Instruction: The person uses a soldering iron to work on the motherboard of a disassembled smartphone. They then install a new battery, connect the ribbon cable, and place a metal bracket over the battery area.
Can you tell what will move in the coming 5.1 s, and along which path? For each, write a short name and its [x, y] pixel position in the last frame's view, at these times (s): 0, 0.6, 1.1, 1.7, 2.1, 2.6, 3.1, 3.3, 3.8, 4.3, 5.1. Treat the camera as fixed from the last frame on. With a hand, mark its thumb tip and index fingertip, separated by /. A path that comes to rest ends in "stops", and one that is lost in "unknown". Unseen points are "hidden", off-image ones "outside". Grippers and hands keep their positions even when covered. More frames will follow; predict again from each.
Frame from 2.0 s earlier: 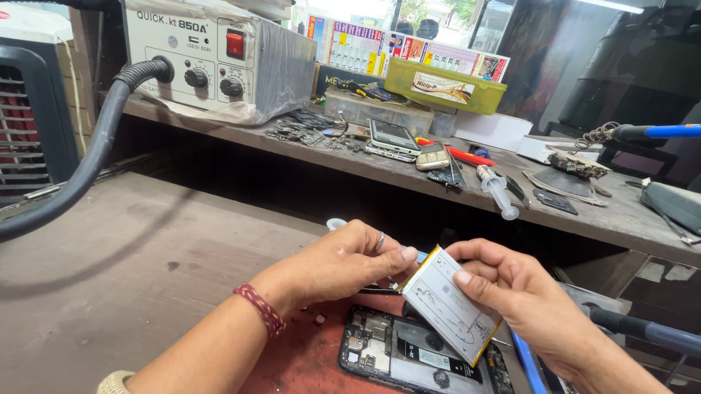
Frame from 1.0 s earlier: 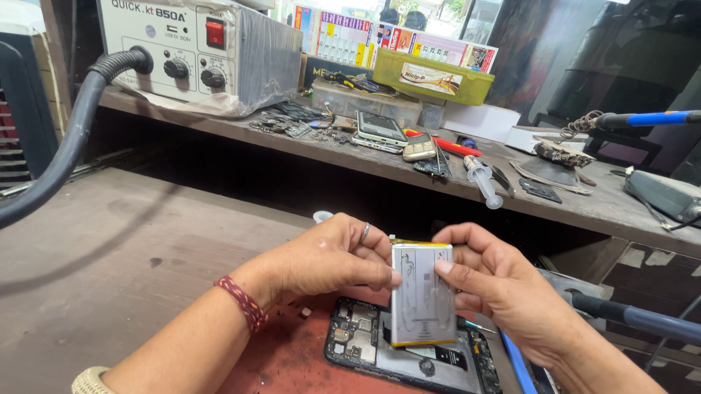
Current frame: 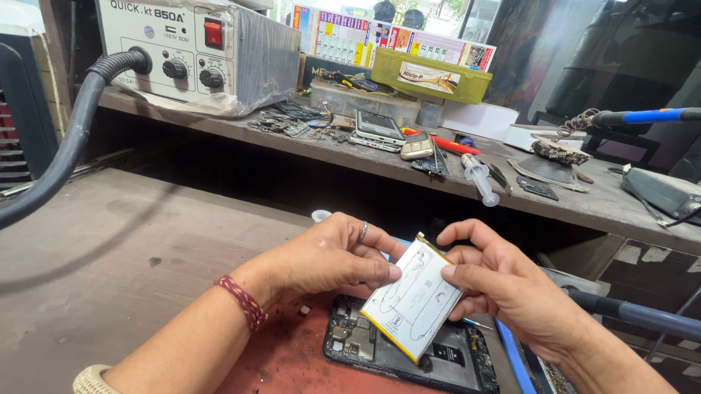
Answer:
white phone battery with yellow edges: [414, 300] [453, 305] [439, 311] [412, 349] [410, 346] [424, 328] [427, 342] [428, 343] [431, 330] [429, 335] [423, 346]
left hand: [397, 272]/[408, 259] [398, 280]/[410, 272] [390, 276]/[398, 276] [386, 285]/[391, 284] [384, 279]/[387, 282] [378, 280]/[383, 282] [380, 268]/[381, 266] [383, 270]/[384, 269] [384, 271]/[384, 269] [383, 273]/[385, 270] [386, 268]/[389, 266]
right hand: [443, 266]/[439, 246] [457, 248]/[457, 243] [420, 299]/[429, 271] [409, 351]/[404, 301] [399, 382]/[389, 293] [433, 369]/[399, 298] [437, 384]/[400, 313] [437, 381]/[398, 312] [437, 368]/[404, 302] [439, 374]/[400, 305] [423, 373]/[401, 317]

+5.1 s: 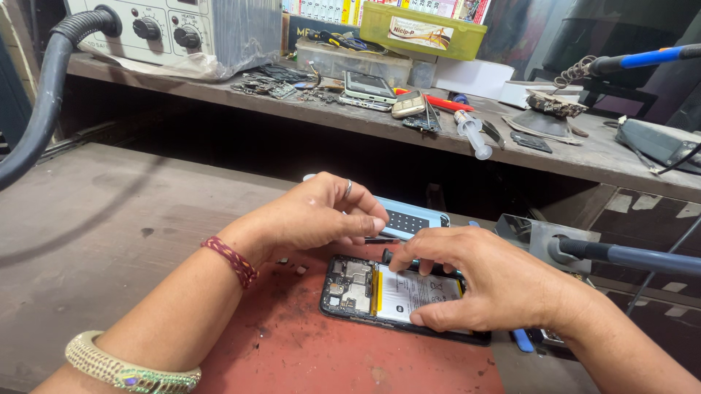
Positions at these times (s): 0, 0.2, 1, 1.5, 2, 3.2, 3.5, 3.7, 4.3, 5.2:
left hand: [380, 227]/[382, 226] [384, 230]/[388, 227] [375, 301]/[386, 267] [377, 299]/[388, 269] [366, 249]/[380, 240] [354, 272]/[371, 261] [353, 271]/[376, 260] [353, 271]/[374, 261] [354, 272]/[376, 259] [354, 269]/[376, 255]
right hand: [418, 323]/[396, 273] [413, 320]/[395, 270] [431, 315]/[404, 266] [449, 262]/[424, 248] [429, 284]/[412, 271] [416, 284]/[379, 257] [416, 286]/[377, 269] [416, 280]/[372, 264] [426, 285]/[380, 265] [429, 300]/[373, 289]

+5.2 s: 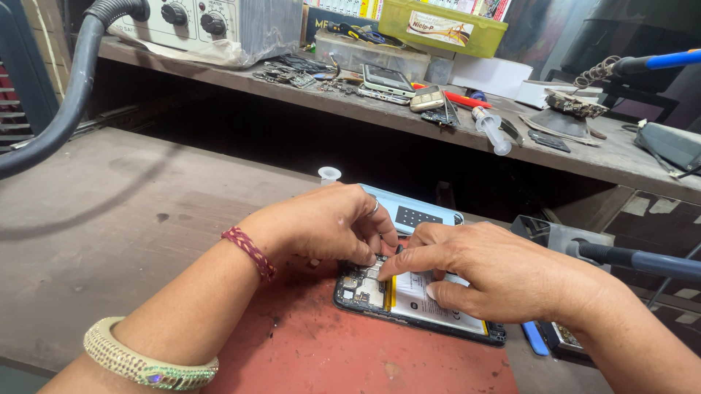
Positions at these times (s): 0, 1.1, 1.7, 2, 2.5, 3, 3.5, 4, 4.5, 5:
black tweezers: [398, 238] [398, 238] [398, 238] [398, 238] [398, 238] [398, 238] [398, 238] [375, 232] [384, 170] [390, 201]
left hand: [365, 262]/[387, 249] [362, 264]/[385, 253] [359, 263]/[382, 253] [363, 264]/[384, 253] [370, 263]/[380, 251] [375, 282]/[386, 254] [388, 255]/[391, 229] [370, 206]/[370, 202] [383, 194]/[380, 183] [358, 249]/[372, 237]
right hand: [441, 296]/[384, 283] [444, 296]/[388, 283] [452, 302]/[384, 290] [448, 301]/[380, 294] [436, 289]/[387, 258] [431, 276]/[427, 280] [445, 244]/[439, 235] [409, 242]/[395, 230] [402, 184]/[401, 165] [383, 247]/[386, 244]

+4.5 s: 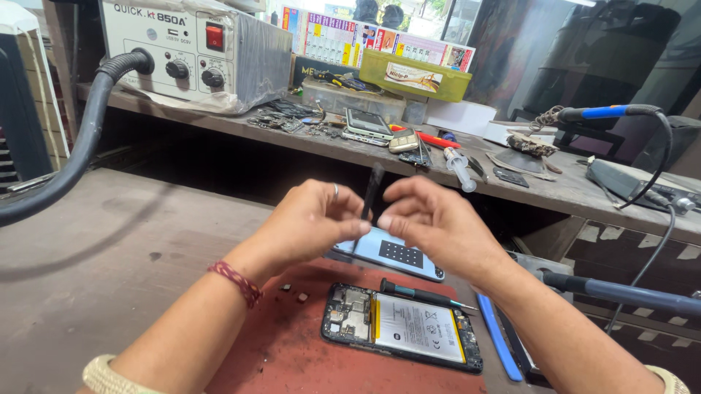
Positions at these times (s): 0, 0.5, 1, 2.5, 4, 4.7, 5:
black tweezers: [368, 208] [374, 236] [380, 245] [399, 228] [396, 235] [394, 232] [396, 228]
left hand: [368, 230]/[366, 220] [347, 283]/[359, 270] [347, 293]/[360, 281] [354, 282]/[352, 281] [367, 287]/[365, 283] [367, 284]/[367, 281] [365, 281]/[366, 279]
right hand: [385, 220]/[384, 203] [369, 279]/[372, 276] [370, 280]/[371, 274] [381, 261]/[384, 255] [382, 265]/[392, 266] stops

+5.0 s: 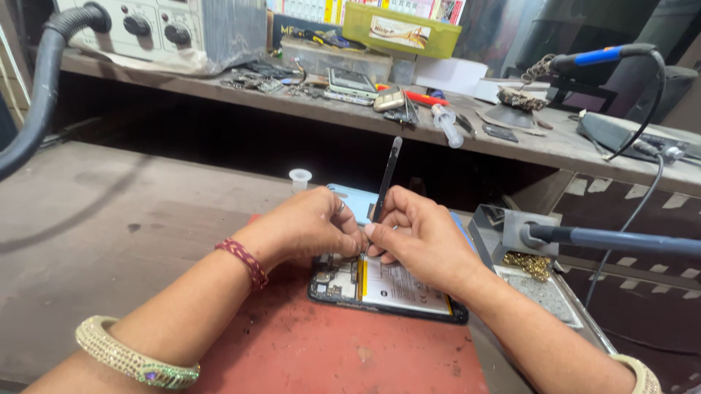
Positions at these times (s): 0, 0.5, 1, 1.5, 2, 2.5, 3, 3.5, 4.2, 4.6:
black tweezers: [382, 194] [390, 191] [387, 193] [390, 194] [385, 199] [414, 182] [354, 160] [338, 217] [341, 236] [341, 236]
left hand: [354, 248]/[354, 247] [361, 249]/[353, 249] [365, 250]/[346, 251] [367, 247]/[351, 249] [364, 250]/[355, 249] [371, 238]/[379, 235] [331, 199]/[326, 199] [328, 190]/[325, 190] [310, 216]/[316, 212] [306, 223]/[316, 213]
right hand: [368, 227]/[379, 231] [373, 227]/[380, 227] [371, 232]/[383, 231] [370, 229]/[377, 226] [369, 234]/[376, 232] [399, 227]/[406, 229] [370, 203]/[370, 190] [365, 238]/[358, 220] [363, 226]/[355, 217] [359, 224]/[355, 211]

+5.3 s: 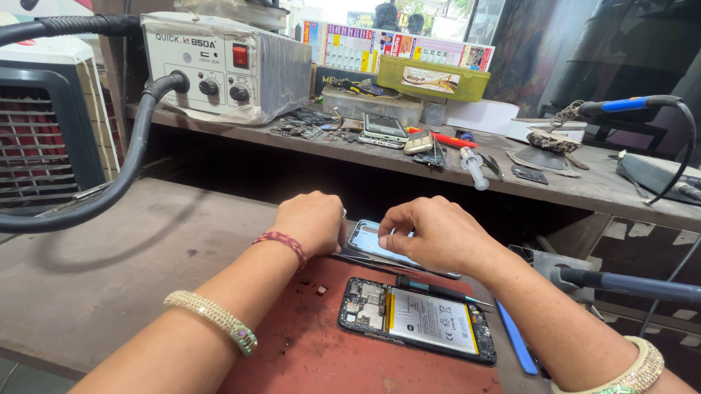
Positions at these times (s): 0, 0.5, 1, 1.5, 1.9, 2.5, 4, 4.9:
small black bracket plate: hidden hidden [368, 226] [350, 244] [307, 256] [303, 265] stops
left hand: [330, 244]/[339, 243] [323, 233]/[330, 234] [359, 231]/[360, 218] [343, 244]/[345, 236] [297, 253]/[303, 242] [260, 249]/[267, 240] [481, 345]/[488, 329] [462, 304]/[470, 295]
right hand: [386, 244]/[385, 237] [385, 235]/[385, 232] [385, 219]/[380, 222] [380, 243]/[375, 232] [378, 245]/[373, 244] [370, 246]/[371, 247] [502, 314]/[490, 308] [481, 302]/[473, 297]

